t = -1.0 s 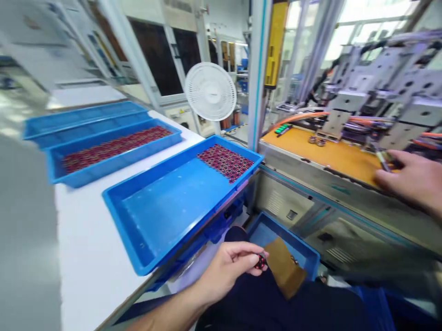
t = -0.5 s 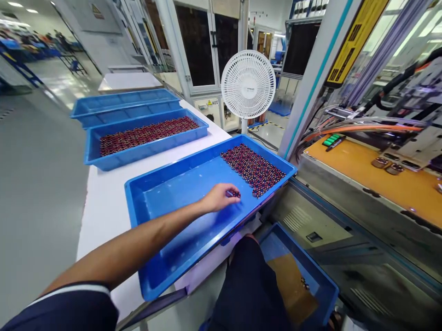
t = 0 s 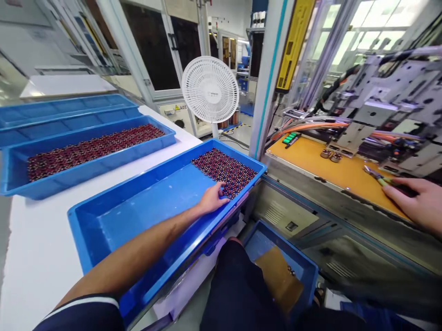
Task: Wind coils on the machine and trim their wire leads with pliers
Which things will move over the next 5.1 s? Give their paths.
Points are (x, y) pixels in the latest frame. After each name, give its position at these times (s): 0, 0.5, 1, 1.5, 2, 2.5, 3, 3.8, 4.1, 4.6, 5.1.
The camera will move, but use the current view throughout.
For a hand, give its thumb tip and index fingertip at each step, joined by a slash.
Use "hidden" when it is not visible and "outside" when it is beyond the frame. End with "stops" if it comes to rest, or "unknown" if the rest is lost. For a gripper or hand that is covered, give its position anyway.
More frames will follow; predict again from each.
copper-wound stator coil: (326, 154) (326, 154) (323, 153) (309, 168) outside outside outside outside outside outside outside
black and yellow cutting pliers: (385, 181) (391, 183) (390, 180) (399, 184) (405, 194) stops
left hand: (230, 193)/(228, 188) (259, 178)/(252, 161) (337, 146)/(327, 141) (341, 178)/(329, 163) outside outside outside outside outside outside outside
right hand: (385, 189)/(387, 184) (384, 188)/(386, 188) (386, 187)/(391, 186) (393, 186)/(398, 185) outside unknown

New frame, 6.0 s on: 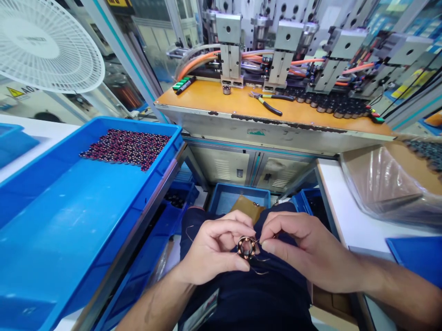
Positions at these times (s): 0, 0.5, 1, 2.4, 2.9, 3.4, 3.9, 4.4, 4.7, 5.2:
copper-wound stator coil: (247, 247) (250, 251) (249, 245) (253, 255) (251, 246) (249, 248) (248, 265) (239, 238) (249, 235) (249, 223)
left hand: (253, 275)/(256, 237) (250, 276)/(258, 242) (246, 265)/(259, 238) (240, 242)/(264, 251) (237, 328)/(228, 261) (242, 265)/(252, 242) (218, 252)/(251, 240) (236, 277)/(220, 246) (236, 222)/(259, 243) (253, 249)/(243, 230)
right hand: (259, 243)/(264, 254) (272, 254)/(259, 245) (264, 248)/(259, 248) (273, 252)/(265, 264) (271, 242)/(270, 243) (266, 255)/(264, 259) (265, 261)/(262, 268) (266, 231)/(258, 237) (267, 231)/(261, 237) (270, 222)/(267, 229)

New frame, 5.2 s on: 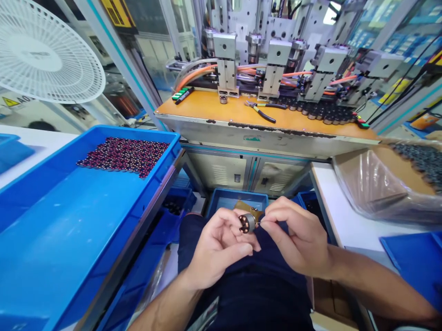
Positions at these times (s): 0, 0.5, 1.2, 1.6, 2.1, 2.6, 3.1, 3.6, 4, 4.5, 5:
copper-wound stator coil: (247, 223) (247, 221) (257, 216) (250, 219) (249, 218) (248, 222) (223, 206) (212, 202) (213, 207) (232, 214) (232, 217)
black and yellow cutting pliers: (260, 109) (260, 109) (260, 109) (260, 109) (260, 109) (260, 109) (259, 105) (260, 110) (270, 168) (260, 239) (257, 238)
left hand: (251, 248)/(242, 230) (249, 234)/(245, 223) (235, 213)/(232, 199) (255, 228)/(259, 210) (251, 228)/(252, 214) (246, 231)/(256, 222) (223, 216)/(227, 212) (214, 212)/(215, 205) (215, 216)/(217, 209) (233, 222)/(237, 214) (234, 227)/(238, 218)
right hand: (266, 222)/(263, 228) (255, 228)/(263, 244) (262, 217)/(262, 214) (256, 233)/(257, 222) (271, 224)/(270, 227) (263, 226)/(259, 231) (258, 111)/(262, 99) (257, 118)/(265, 111) (271, 176)/(263, 162) (265, 252)/(252, 223) (263, 251)/(251, 225)

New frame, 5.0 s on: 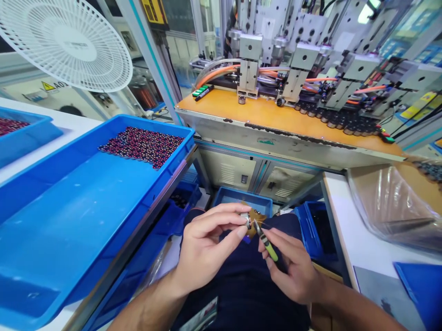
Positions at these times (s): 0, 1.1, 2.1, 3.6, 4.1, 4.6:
copper-wound stator coil: (245, 221) (244, 220) (242, 221) (117, 202) (139, 167) hidden
black and yellow cutting pliers: (268, 246) (275, 249) (275, 236) (269, 114) stops
left hand: (246, 231)/(253, 223) (239, 233)/(230, 219) (238, 232)/(233, 215) (123, 206)/(130, 201) (146, 167)/(145, 165) (151, 167)/(143, 157)
right hand: (271, 259)/(262, 231) (285, 279)/(275, 236) (276, 256)/(261, 234) unknown

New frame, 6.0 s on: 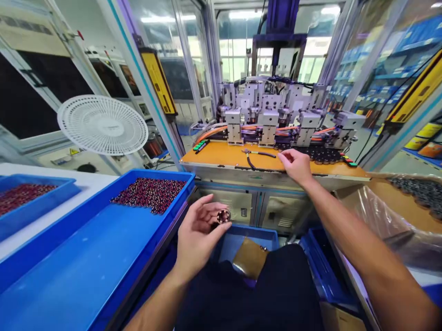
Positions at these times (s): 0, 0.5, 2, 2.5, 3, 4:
copper-wound stator coil: (223, 217) (238, 251) (250, 270) (253, 280) (256, 286) (251, 281)
left hand: (229, 221)/(214, 196) (242, 262)/(226, 227) (252, 285)/(252, 261) (253, 290)/(257, 268) (257, 300)/(262, 273) (253, 296)/(255, 266)
right hand: (280, 157)/(279, 159) (266, 285)/(262, 298) (256, 262)/(264, 276) (262, 268)/(272, 276) (252, 263)/(261, 271) (259, 275)/(263, 287)

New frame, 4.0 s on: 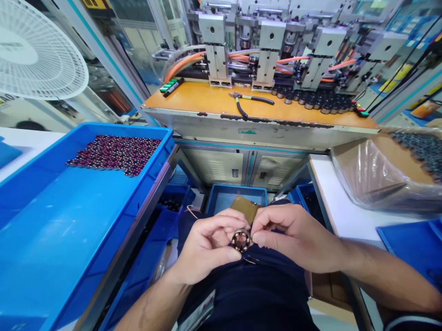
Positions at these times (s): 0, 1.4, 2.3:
left hand: (244, 257)/(246, 228) (251, 263)/(257, 233) (242, 270)/(236, 250)
right hand: (251, 236)/(255, 247) (263, 241)/(258, 241) (270, 232)/(263, 238)

